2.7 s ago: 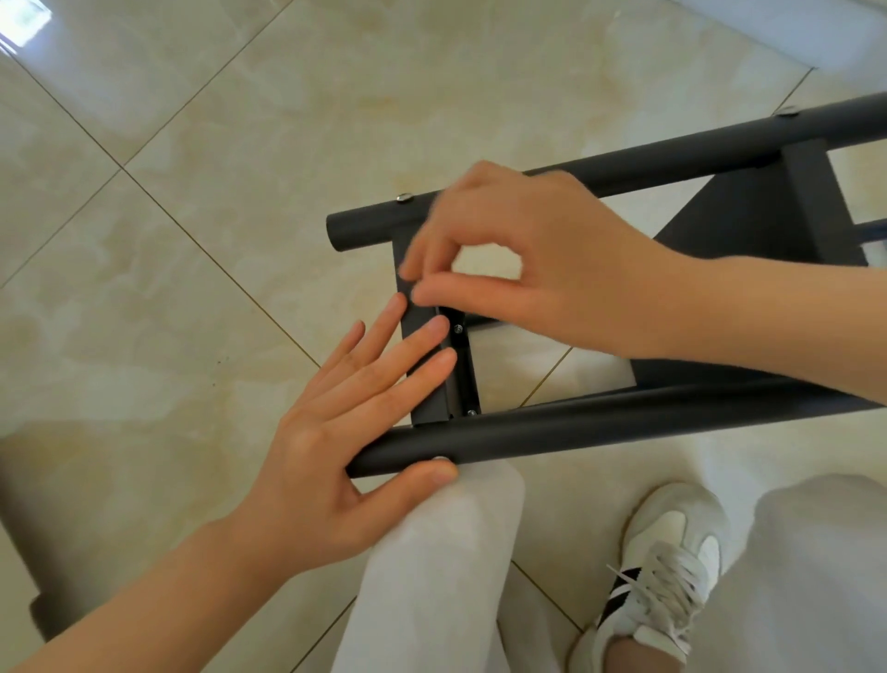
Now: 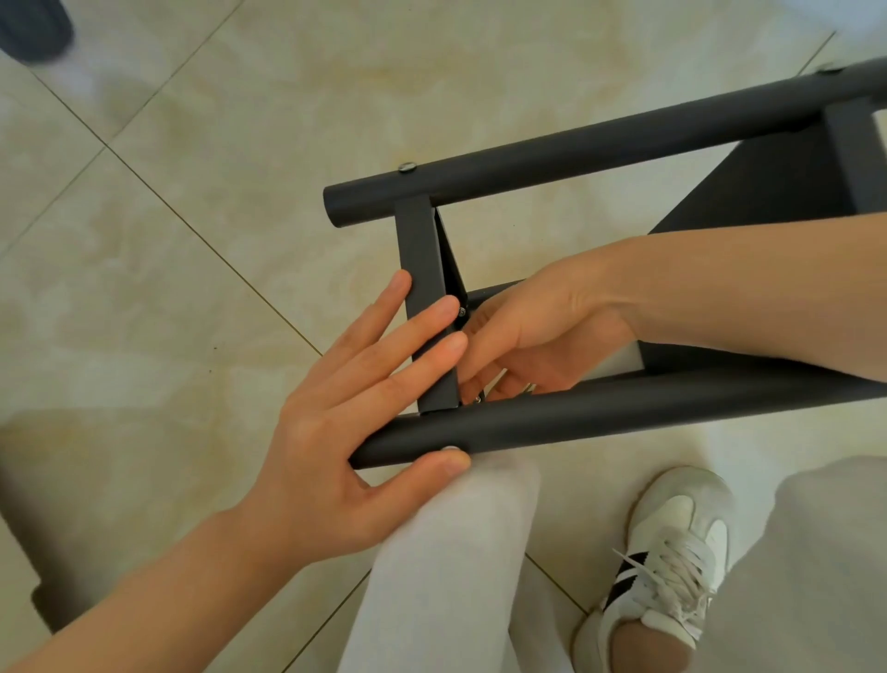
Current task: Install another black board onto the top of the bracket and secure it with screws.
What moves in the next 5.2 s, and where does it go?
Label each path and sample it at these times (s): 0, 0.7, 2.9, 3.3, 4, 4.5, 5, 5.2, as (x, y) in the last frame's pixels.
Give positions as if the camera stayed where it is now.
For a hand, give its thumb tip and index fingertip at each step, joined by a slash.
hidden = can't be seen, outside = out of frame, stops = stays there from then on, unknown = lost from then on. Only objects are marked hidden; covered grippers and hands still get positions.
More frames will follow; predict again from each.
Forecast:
black three-tier shelf rack: (762, 250) (759, 237) (774, 223) (772, 223) (786, 201) (852, 143) outside outside
left hand: (469, 418)/(446, 326) (469, 416)/(444, 318) (473, 416)/(461, 328) (474, 419)/(456, 324) (453, 400)/(418, 283) (450, 215)/(413, 107) unknown
right hand: (465, 381)/(454, 397) (451, 395)/(452, 405) (476, 407)/(473, 420) (469, 402)/(459, 407) (571, 364)/(553, 357) (712, 259)/(641, 236) unknown

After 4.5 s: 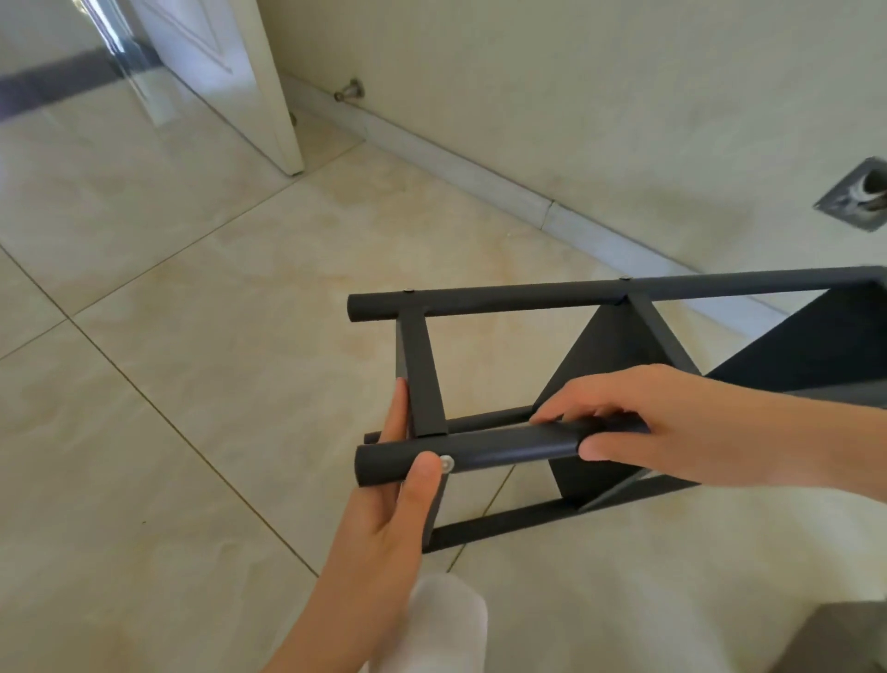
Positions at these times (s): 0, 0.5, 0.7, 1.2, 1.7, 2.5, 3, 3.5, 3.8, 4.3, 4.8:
black three-tier shelf rack: (631, 375) (652, 309) (657, 268) (804, 279) outside outside outside (869, 410) outside outside outside
left hand: (431, 433)/(403, 366) (611, 48)/(572, 53) outside unknown
right hand: (568, 446)/(530, 433) (675, 202)/(679, 182) (773, 83)/(757, 69) outside outside outside outside outside outside outside outside

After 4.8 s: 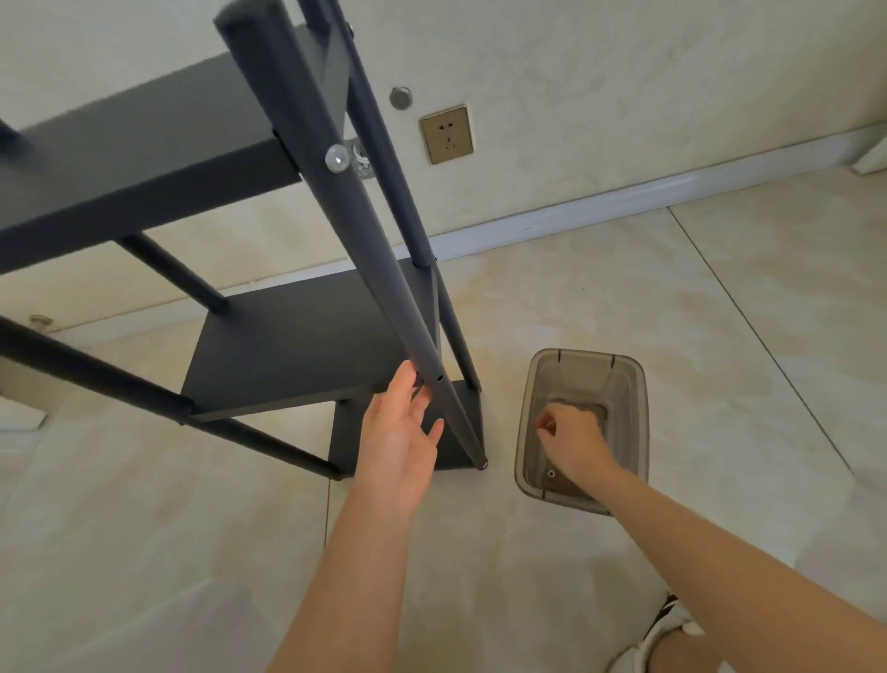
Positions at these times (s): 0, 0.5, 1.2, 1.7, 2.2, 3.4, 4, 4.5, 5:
black three-tier shelf rack: (312, 340) (298, 345) (298, 347) (296, 348) (295, 346) (301, 342) (307, 342) (312, 339) (321, 338)
silver bolt: hidden (459, 399) (435, 398) (432, 393) (431, 390) (436, 388) (441, 381) hidden hidden
left hand: (416, 365)/(418, 353) (420, 363)/(427, 357) (417, 364)/(424, 373) (415, 364)/(425, 370) (415, 366)/(429, 367) (415, 365)/(423, 366) (459, 380)/(422, 329) (451, 365)/(414, 316) (440, 369)/(415, 328)
right hand: (543, 427)/(538, 426) (472, 399)/(476, 393) (457, 402)/(459, 397) (445, 392)/(448, 387) (444, 387)/(450, 382) (443, 376)/(444, 341) (441, 374)/(427, 326) (516, 402)/(514, 391) (554, 472)/(550, 468)

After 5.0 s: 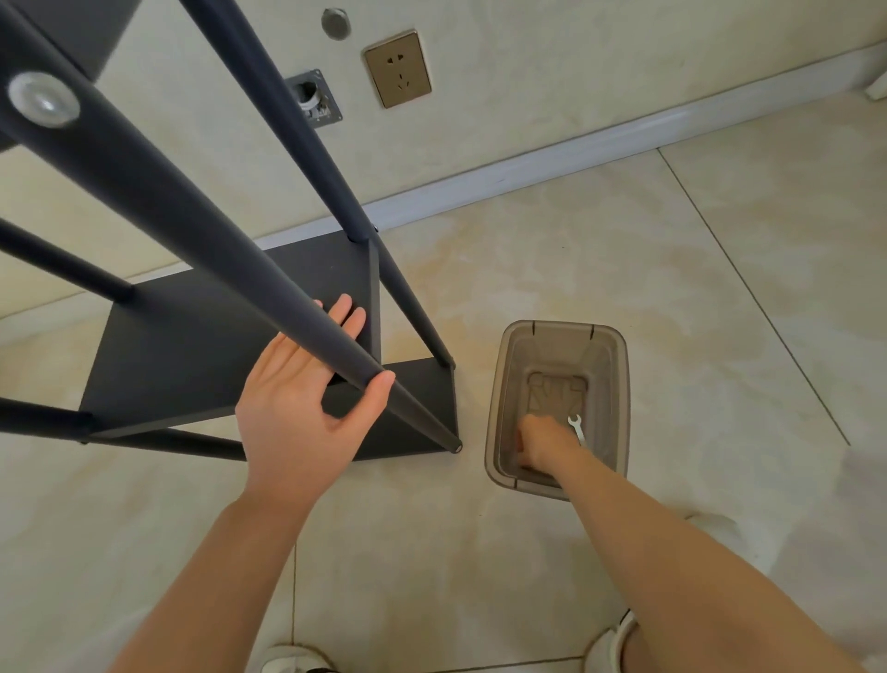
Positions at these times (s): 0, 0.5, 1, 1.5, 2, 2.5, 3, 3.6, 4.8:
black three-tier shelf rack: (229, 337) (226, 335) (217, 336) (209, 344) (214, 343) (147, 346) (37, 360) (83, 489) (53, 524)
translucent gray plastic bin: (557, 409) (560, 408) (572, 413) (597, 408) (597, 408) (597, 408) (597, 408) hidden hidden
left hand: (379, 366)/(350, 316) (382, 366)/(351, 317) (389, 370)/(355, 311) (388, 378)/(359, 305) (386, 377)/(368, 327) (292, 347)/(279, 304) (26, 378)/outside (68, 519)/(72, 473) (79, 557)/(17, 631)
right hand: (531, 452)/(527, 446) (542, 448)/(531, 439) (565, 409)/(559, 410) (555, 340)/(562, 351) (414, 357)/(408, 370) (338, 328)/(344, 330) (205, 319)/(207, 336) (154, 389)/(171, 402) (119, 474)/(156, 463)

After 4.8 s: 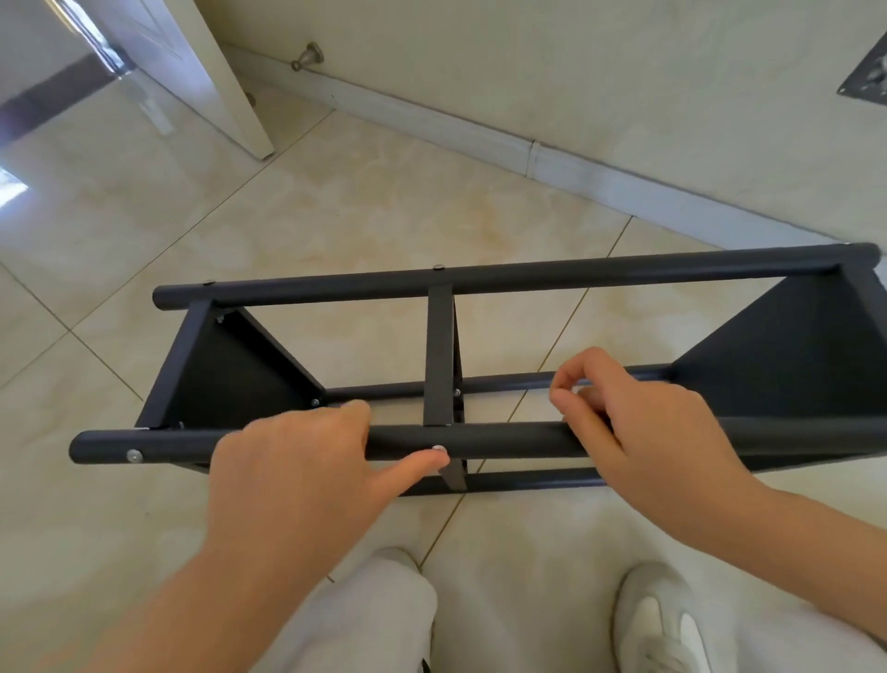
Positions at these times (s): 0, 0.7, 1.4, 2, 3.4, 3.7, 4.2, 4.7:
silver bolt: (439, 448) (437, 473) stops
small silver nut: hidden (486, 420) (444, 434) hidden hidden hidden hidden hidden
left hand: (453, 447)/(354, 473) (451, 475)/(461, 349) stops
right hand: (574, 402)/(554, 392) (482, 407)/(472, 419) (443, 430)/(441, 433) (437, 435)/(436, 442) (438, 439)/(435, 455) (433, 443)/(428, 460) (439, 444)/(437, 455) (433, 446)/(420, 458)

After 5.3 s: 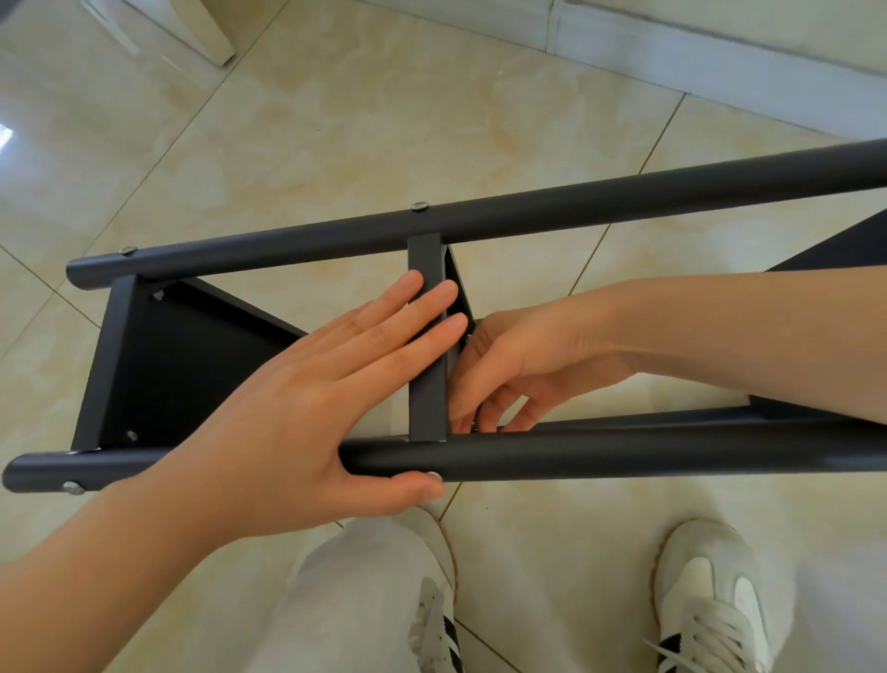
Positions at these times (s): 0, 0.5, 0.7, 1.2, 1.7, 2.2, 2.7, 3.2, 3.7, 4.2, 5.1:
black three-tier shelf rack: (431, 347) (430, 345) (431, 345) (431, 347) (433, 349) (424, 386) (431, 394) (434, 385) (428, 356) (343, 300) hidden
silver bolt: (434, 476) (434, 474) (435, 475) (434, 475) (435, 475) (422, 498) (422, 498) (422, 498) (414, 442) (343, 218) hidden
left hand: (448, 473)/(457, 312) (447, 474)/(458, 311) (451, 471)/(459, 308) (451, 474)/(462, 309) (452, 479)/(462, 307) (441, 462)/(460, 326) (316, 461)/(358, 475) (238, 409)/(250, 399) (224, 368)/(237, 348) outside unknown
right hand: (440, 423)/(440, 438) (436, 421)/(426, 433) (440, 418)/(448, 436) (447, 402)/(456, 426) (453, 407)/(451, 429) (478, 414)/(470, 430) (495, 447)/(476, 427) (559, 432)/(480, 409) (558, 386)/(487, 380) (586, 226)/(500, 187) outside

